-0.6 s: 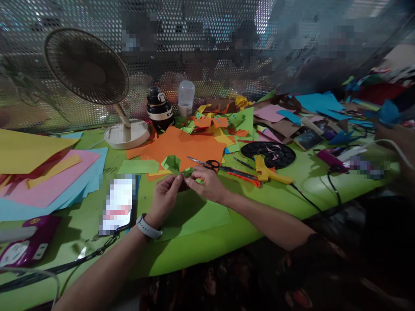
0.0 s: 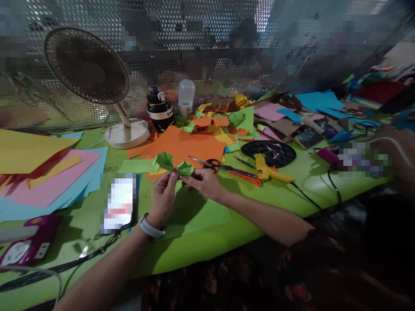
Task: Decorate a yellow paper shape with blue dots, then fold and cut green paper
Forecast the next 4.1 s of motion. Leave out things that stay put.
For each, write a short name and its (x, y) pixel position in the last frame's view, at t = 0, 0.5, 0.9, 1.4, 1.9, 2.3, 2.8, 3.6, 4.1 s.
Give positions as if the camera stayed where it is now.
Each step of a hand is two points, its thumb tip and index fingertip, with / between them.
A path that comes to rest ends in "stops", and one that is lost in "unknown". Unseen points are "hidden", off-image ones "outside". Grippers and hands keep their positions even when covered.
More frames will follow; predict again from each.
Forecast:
folded green paper piece: (172, 166) (172, 166) (173, 165) (174, 165) (176, 163) (177, 163) (178, 165) stops
left hand: (178, 173)/(180, 179) (178, 171)/(178, 177) (180, 173)/(181, 178) (181, 172)/(181, 178) (190, 179)/(192, 185) (189, 178)/(193, 183) (187, 179)/(193, 185) stops
right hand: (180, 181)/(184, 183) (184, 176)/(182, 185) (185, 174)/(187, 182) (187, 173)/(196, 181) stops

